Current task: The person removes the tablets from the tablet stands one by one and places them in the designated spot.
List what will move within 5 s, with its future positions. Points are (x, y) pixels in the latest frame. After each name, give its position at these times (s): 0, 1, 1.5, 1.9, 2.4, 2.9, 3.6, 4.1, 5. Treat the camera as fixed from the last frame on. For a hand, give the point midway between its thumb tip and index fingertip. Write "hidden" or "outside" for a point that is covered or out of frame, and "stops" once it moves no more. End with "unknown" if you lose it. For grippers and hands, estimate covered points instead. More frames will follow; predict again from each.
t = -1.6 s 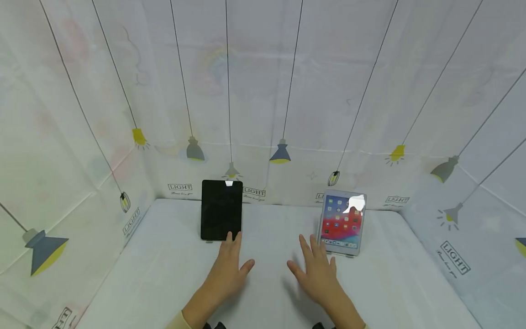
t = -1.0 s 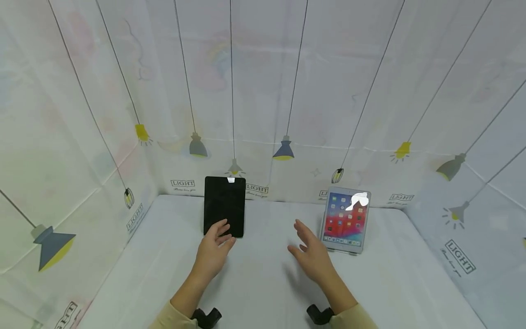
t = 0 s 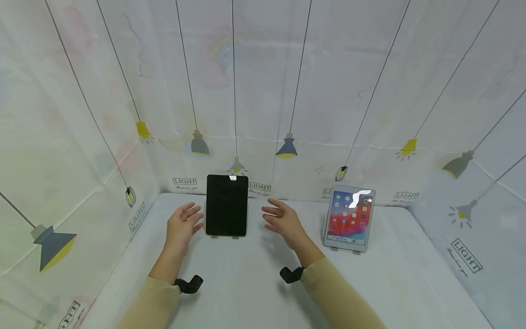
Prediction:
black tablet: (227, 206) (227, 206) (227, 206) (227, 205) (226, 207) (227, 208) (228, 210) (228, 218) (225, 235)
left hand: (205, 207) (205, 193) (211, 187) (212, 186) (214, 188) (214, 188) (217, 188) (217, 193) (216, 208)
right hand: (272, 207) (261, 196) (257, 191) (256, 190) (254, 191) (253, 193) (256, 192) (257, 198) (255, 214)

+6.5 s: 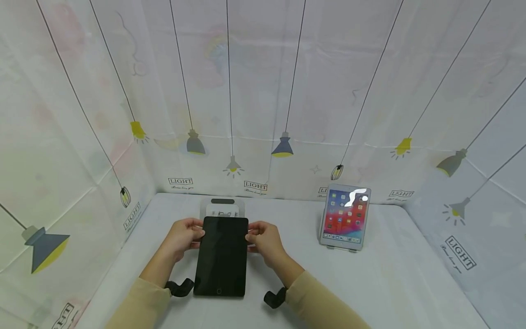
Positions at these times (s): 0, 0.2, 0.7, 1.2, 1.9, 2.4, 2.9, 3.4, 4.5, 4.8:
black tablet: (221, 256) (222, 259) (222, 264) (221, 271) (224, 276) (224, 280) (222, 283) stops
left hand: (212, 227) (213, 229) (213, 234) (214, 240) (216, 245) (216, 249) (215, 250) (214, 250) (209, 250) (209, 250)
right hand: (252, 231) (253, 233) (253, 238) (253, 243) (256, 249) (255, 253) (255, 255) (256, 257) (259, 256) (260, 257)

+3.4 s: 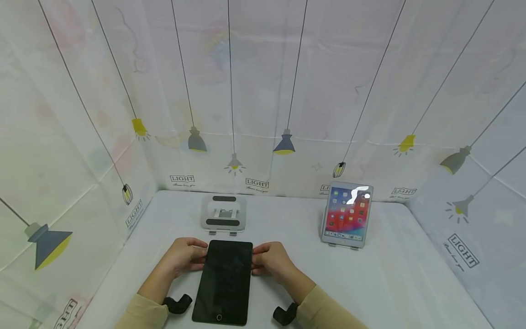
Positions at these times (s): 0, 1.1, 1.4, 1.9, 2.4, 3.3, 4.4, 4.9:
left hand: (216, 248) (211, 247) (211, 247) (217, 243) (238, 242) (276, 243) (305, 224) (309, 217)
right hand: (257, 254) (261, 254) (262, 254) (268, 253) (278, 249) (324, 245) (372, 234) (381, 225)

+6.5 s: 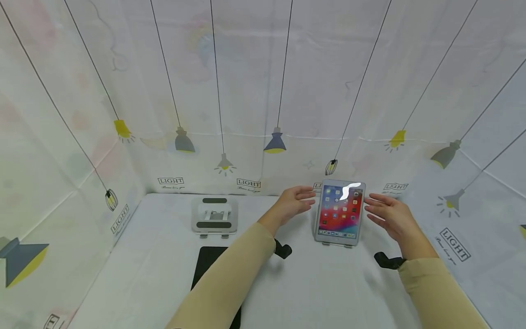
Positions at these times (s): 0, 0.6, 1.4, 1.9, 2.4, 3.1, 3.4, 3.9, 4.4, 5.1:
white tablet with lit screen: (339, 212) (339, 212) (342, 213) (343, 213) (343, 215) (343, 215) (342, 217) (341, 218) (341, 223) (337, 230)
left hand: (318, 196) (323, 195) (326, 195) (329, 194) (331, 194) (330, 195) (328, 194) (328, 195) (327, 197) (324, 203)
right hand: (372, 197) (370, 195) (371, 195) (368, 197) (369, 198) (369, 199) (368, 198) (368, 200) (368, 202) (364, 207)

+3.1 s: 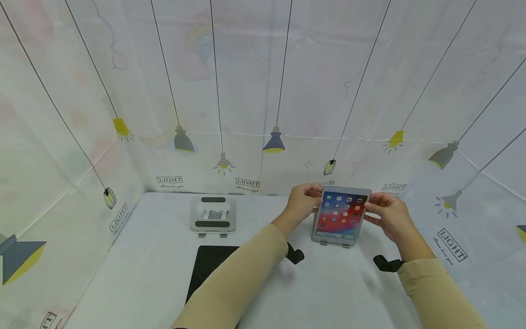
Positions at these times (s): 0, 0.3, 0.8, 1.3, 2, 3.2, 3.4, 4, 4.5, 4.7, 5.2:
white tablet with lit screen: (341, 215) (340, 216) (339, 218) (339, 222) (335, 230) (333, 245) (332, 248) (330, 257) (329, 264) (329, 268) (330, 272)
left hand: (328, 194) (327, 194) (326, 195) (326, 196) (323, 202) (318, 216) (317, 218) (314, 226) (313, 233) (313, 235) (313, 240)
right hand: (367, 199) (366, 198) (366, 200) (366, 202) (362, 207) (356, 220) (355, 222) (352, 230) (352, 236) (352, 238) (351, 242)

